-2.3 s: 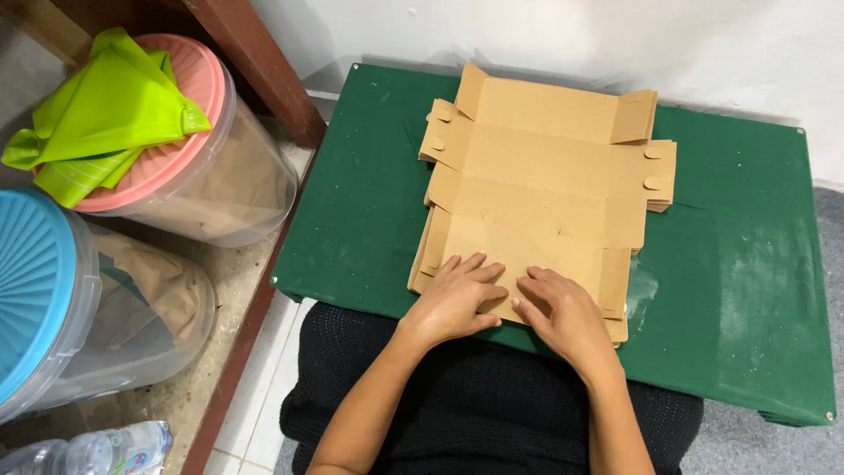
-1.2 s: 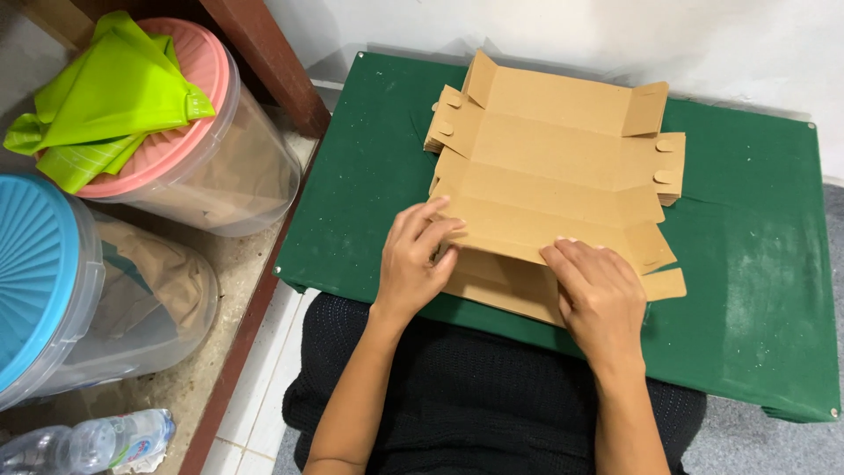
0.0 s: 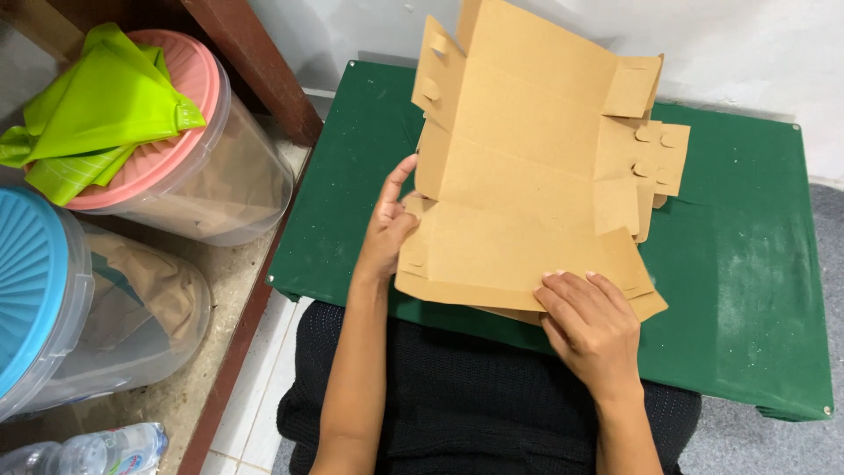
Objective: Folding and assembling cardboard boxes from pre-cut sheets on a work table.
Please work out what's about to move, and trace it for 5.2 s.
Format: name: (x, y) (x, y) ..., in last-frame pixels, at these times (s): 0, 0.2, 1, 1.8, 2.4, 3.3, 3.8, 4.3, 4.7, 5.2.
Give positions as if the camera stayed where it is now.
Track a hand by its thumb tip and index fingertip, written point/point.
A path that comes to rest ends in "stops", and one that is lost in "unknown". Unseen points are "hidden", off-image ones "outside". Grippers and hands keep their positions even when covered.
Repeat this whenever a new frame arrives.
brown pre-cut cardboard box sheet: (525, 172) (500, 173) (520, 166) (536, 161) stops
left hand: (420, 217)/(414, 156) (392, 214)/(394, 155) (420, 193)/(425, 139) (445, 211)/(451, 193) (468, 241)/(473, 226) (523, 278)/(537, 244) (511, 262)/(521, 254) (508, 250)/(515, 246) (511, 244)/(516, 241) (525, 260)/(529, 256)
right hand: (551, 300)/(540, 294) (555, 297)/(544, 289) (584, 262)/(596, 222) (544, 273)/(537, 267) (543, 255)/(543, 252) (574, 271)/(587, 263) (600, 290)/(599, 266) (601, 286)/(608, 273) (609, 271)/(616, 261) (548, 268)/(538, 261)

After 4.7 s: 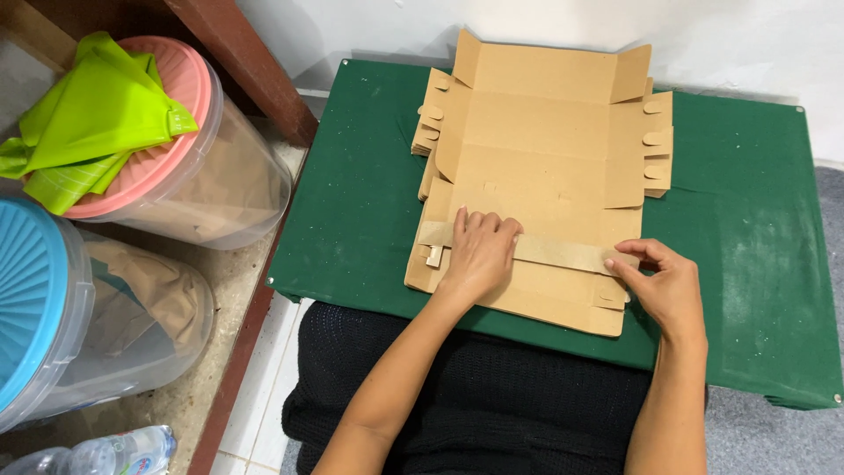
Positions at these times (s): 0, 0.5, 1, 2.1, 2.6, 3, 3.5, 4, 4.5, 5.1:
left hand: (510, 239)/(515, 235) (526, 254)/(530, 249) (502, 276)/(497, 239) (509, 278)/(499, 233) (433, 240)/(428, 200) (420, 236)/(408, 203) (507, 270)/(503, 238) (506, 273)/(499, 237) (505, 275)/(509, 242) (511, 277)/(519, 248)
right hand: (610, 263)/(617, 252) (549, 261)/(539, 255) (528, 271)/(533, 248) (526, 267)/(538, 240) (525, 267)/(537, 241) (525, 264)/(535, 241) (511, 268)/(507, 247) (516, 278)/(526, 252) (539, 279)/(560, 257) (516, 279)/(527, 251)

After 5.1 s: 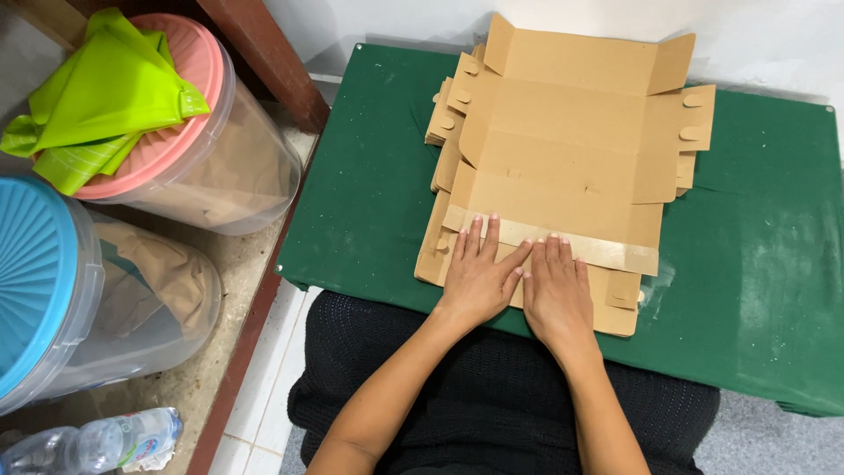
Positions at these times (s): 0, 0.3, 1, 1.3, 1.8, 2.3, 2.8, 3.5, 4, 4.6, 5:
brown pre-cut cardboard box sheet: (567, 141) (567, 142) (565, 153) (563, 155) (564, 144) (567, 133) (560, 168) (561, 175) (562, 178) (557, 171) (554, 175)
left hand: (521, 271)/(530, 242) (521, 268)/(511, 231) (494, 249)/(502, 236) (503, 224)/(499, 219) (508, 163)/(502, 138) (478, 136)/(475, 127) (465, 181)/(450, 167) (543, 229)/(539, 198) (533, 236)/(536, 200) (475, 232)/(496, 202) (493, 214)/(502, 207)
right hand: (526, 274)/(538, 245) (542, 267)/(540, 247) (559, 256)/(559, 251) (581, 229)/(577, 225) (593, 163)/(598, 160) (610, 129)/(616, 134) (585, 182)/(588, 191) (571, 203)/(582, 200) (547, 225)/(551, 206) (521, 248)/(540, 211) (527, 254)/(540, 219)

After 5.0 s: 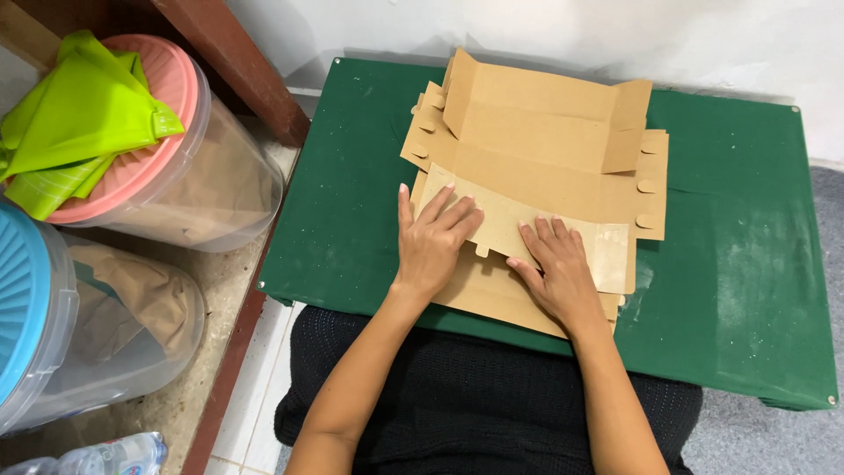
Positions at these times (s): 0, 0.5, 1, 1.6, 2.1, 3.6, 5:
brown pre-cut cardboard box sheet: (530, 182) (527, 196) (531, 192) (530, 191) (527, 190) (528, 193) (532, 200)
left hand: (472, 223)/(480, 216) (469, 272)/(474, 241) (505, 248)/(504, 215) (511, 252)/(513, 219) (516, 256)/(512, 219) (492, 214)/(461, 145) (494, 207)/(466, 147)
right hand: (507, 261)/(520, 225) (500, 278)/(512, 239) (521, 268)/(531, 237) (520, 242)/(530, 215) (555, 166)/(557, 145) (583, 152)/(576, 125) (648, 180)/(628, 159)

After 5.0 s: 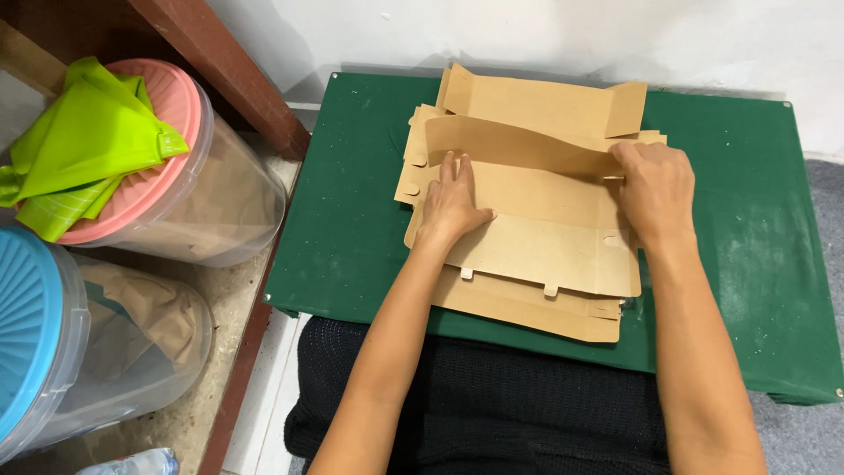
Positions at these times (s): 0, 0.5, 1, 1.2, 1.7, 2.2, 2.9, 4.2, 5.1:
left hand: (492, 214)/(463, 156) (496, 199)/(508, 156) (504, 207)/(496, 198) (512, 199)/(509, 184) (511, 199)/(498, 165) (518, 201)/(520, 172) (522, 201)/(522, 175) (521, 203)/(519, 173) (501, 191)/(469, 163)
right hand: (643, 182)/(623, 162) (617, 203)/(607, 213) (553, 206)/(554, 192) (516, 194)/(518, 174) (523, 193)/(542, 173) (524, 194)/(539, 171) (541, 187)/(559, 172) (531, 196)/(533, 171) (532, 193)/(535, 171)

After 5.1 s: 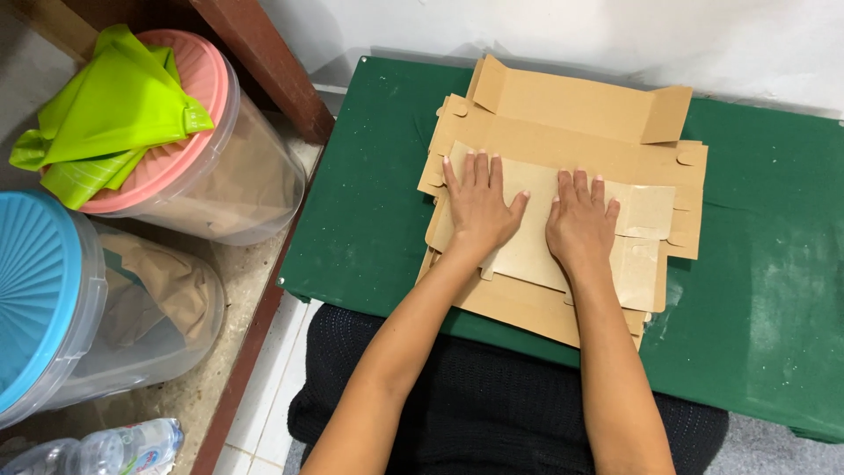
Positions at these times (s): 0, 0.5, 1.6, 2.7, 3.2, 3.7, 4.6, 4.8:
brown pre-cut cardboard box sheet: (554, 223) (551, 226) (550, 225) (554, 224) (558, 221) (565, 203) (557, 215) (563, 208)
left hand: (528, 193)/(495, 161) (503, 238)/(481, 208) (517, 177)/(496, 153) (527, 214)/(504, 186) (524, 233)/(533, 200) (510, 193)/(528, 190) (447, 231)/(462, 238) (466, 229)/(483, 234)
right hand: (559, 197)/(564, 174) (558, 200)/(562, 176) (557, 200)/(561, 177) (557, 198)/(565, 177) (572, 207)/(572, 189) (642, 226)/(657, 184) (693, 191)/(679, 189) (707, 176)/(691, 165)

